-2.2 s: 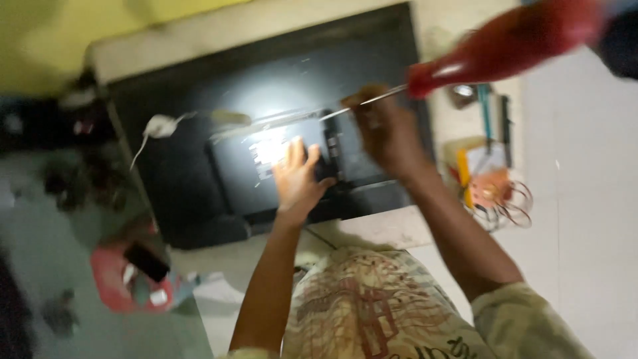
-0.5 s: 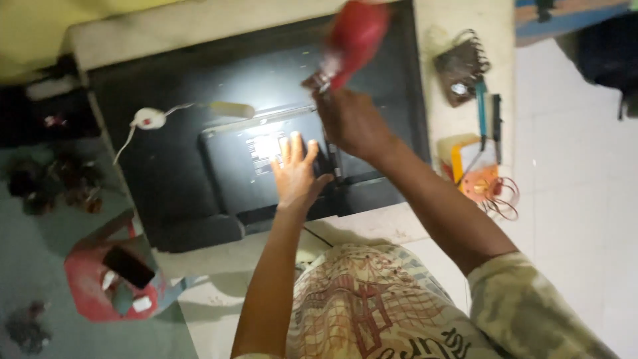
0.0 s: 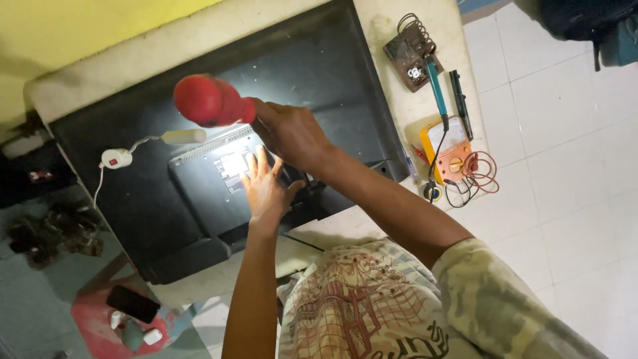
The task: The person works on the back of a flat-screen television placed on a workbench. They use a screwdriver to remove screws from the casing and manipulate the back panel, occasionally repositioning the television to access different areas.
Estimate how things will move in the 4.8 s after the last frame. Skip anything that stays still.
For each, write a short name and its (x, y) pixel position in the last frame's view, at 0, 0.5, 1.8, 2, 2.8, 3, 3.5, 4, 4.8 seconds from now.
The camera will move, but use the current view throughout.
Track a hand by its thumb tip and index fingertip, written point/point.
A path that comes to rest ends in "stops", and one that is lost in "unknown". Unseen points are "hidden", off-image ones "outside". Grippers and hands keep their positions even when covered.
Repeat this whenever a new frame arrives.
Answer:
long red-handled screwdriver: (229, 107) (538, 243) (542, 301) (529, 307) (543, 289) (546, 286) (559, 256) (546, 238) (566, 243)
left hand: (303, 185)/(280, 153) (346, 148)/(340, 140) (416, 80)/(422, 74) (423, 79)/(415, 76) (419, 73)/(417, 72) (407, 87)/(405, 88) (385, 180)/(387, 177) (376, 190)/(382, 182) (378, 186)/(384, 181)
right hand: (255, 117)/(246, 108) (467, 202)/(446, 192) (522, 280)/(530, 275) (511, 283)/(498, 272) (520, 264)/(521, 261) (519, 261)/(525, 255) (524, 232)/(531, 229) (526, 219)/(531, 217) (516, 221)/(532, 228)

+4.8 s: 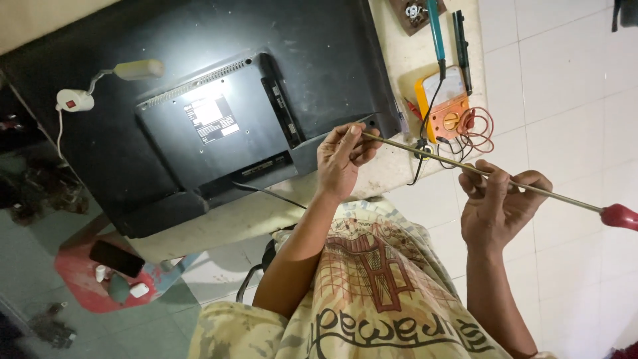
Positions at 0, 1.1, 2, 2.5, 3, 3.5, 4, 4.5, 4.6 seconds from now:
long red-handled screwdriver: (553, 195) (576, 179) (485, 166) (469, 151) (459, 147) (476, 168) (460, 150) (466, 142) (459, 147)
left hand: (356, 132)/(363, 127) (359, 135)/(359, 112) (359, 148)/(356, 137) (360, 148)/(355, 137) (365, 152)/(365, 124) (363, 145)/(363, 130) stops
right hand: (502, 171)/(519, 180) (515, 153)/(543, 165) (399, 138)/(412, 141) (395, 144)/(395, 136) (396, 140)/(397, 143) (398, 147)/(405, 145) (389, 141)/(390, 136) (394, 136)/(391, 129) (393, 142)/(394, 136)

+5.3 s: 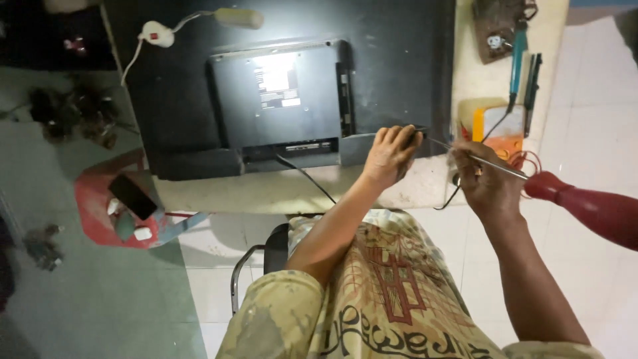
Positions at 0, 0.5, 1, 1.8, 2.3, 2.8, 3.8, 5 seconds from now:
long red-handled screwdriver: (538, 183) (618, 260) (597, 283) (587, 275) (561, 271) (557, 267) (587, 261) (587, 267)
left hand: (413, 155)/(419, 140) (426, 123)/(425, 105) (483, 45)/(485, 43) unknown
right hand: (453, 152)/(459, 146) (564, 200)/(568, 199) (572, 242)/(571, 241) (553, 235)/(548, 238) (513, 213)/(514, 216) (507, 209)/(506, 209) (540, 225)/(539, 221) (556, 240)/(558, 238)

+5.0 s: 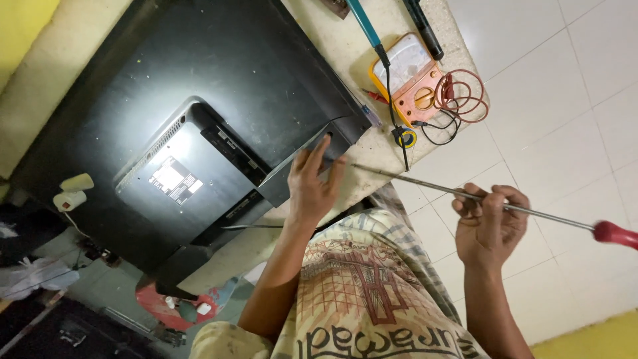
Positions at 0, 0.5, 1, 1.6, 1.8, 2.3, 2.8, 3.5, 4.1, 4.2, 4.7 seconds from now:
long red-handled screwdriver: (538, 214) (549, 236) (533, 222) (516, 231) (526, 225) (509, 209) (489, 215) (464, 197) (468, 208) (449, 214) (434, 209)
left hand: (342, 161)/(333, 139) (358, 138)/(349, 113) (357, 138)/(340, 114) (360, 138)/(344, 119) (360, 136)/(345, 122) (359, 138)/(346, 124) (359, 136)/(347, 125) (359, 137)/(350, 125) (360, 136)/(351, 130) (364, 137)/(357, 131) (364, 135)/(359, 137)
right hand: (496, 196)/(498, 191) (479, 195)/(483, 190) (464, 182)/(461, 181) (441, 178)/(446, 177) (446, 175)/(451, 173) (419, 163)/(426, 160) (390, 162)/(392, 159) (373, 160)/(381, 158) (377, 165)/(371, 156) (378, 168)/(368, 157) (378, 160)/(371, 149)

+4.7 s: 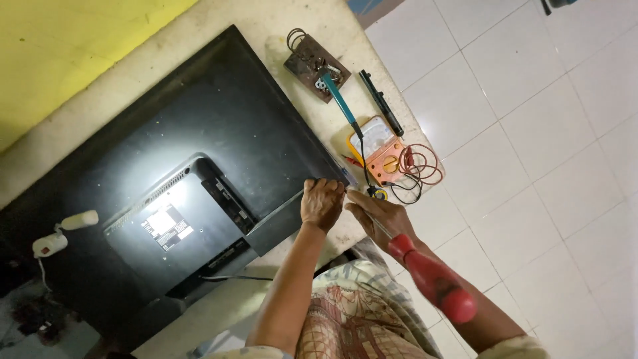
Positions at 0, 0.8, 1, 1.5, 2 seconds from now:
long red-handled screwdriver: (402, 247) (417, 240) (414, 225) (412, 221) (420, 232)
left hand: (342, 192)/(338, 194) (348, 200)/(346, 200) (346, 199)/(352, 193) stops
right hand: (354, 207)/(348, 197) (355, 219)/(360, 206) (374, 218)/(365, 207) (365, 215)/(365, 208) (365, 217)/(364, 213)

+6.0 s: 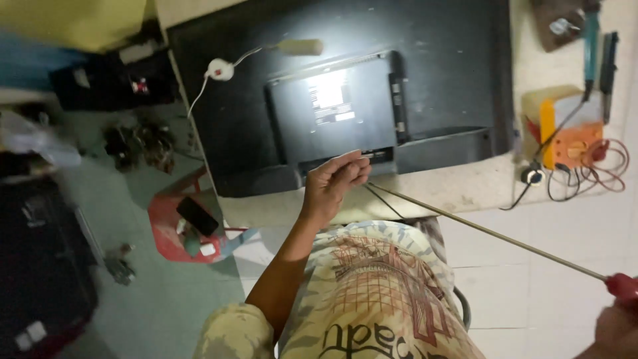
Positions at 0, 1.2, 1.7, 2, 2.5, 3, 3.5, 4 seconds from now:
long red-handled screwdriver: (543, 254) (479, 204) (464, 205) (458, 212) (582, 262) (629, 265) outside outside
left hand: (355, 171)/(359, 154) (251, 126)/(273, 122) (262, 133)/(270, 126) (266, 134)/(272, 140) (406, 82)/(409, 89) (541, 32)/(544, 33) (525, 48)/(530, 56) (543, 26)/(546, 23)
right hand: (611, 284)/(626, 289) (577, 232)/(565, 226) (558, 232)/(553, 221) (567, 256)/(571, 227) (533, 223)/(553, 227) (570, 235)/(580, 239) (600, 227)/(602, 231) (602, 228)/(609, 230)

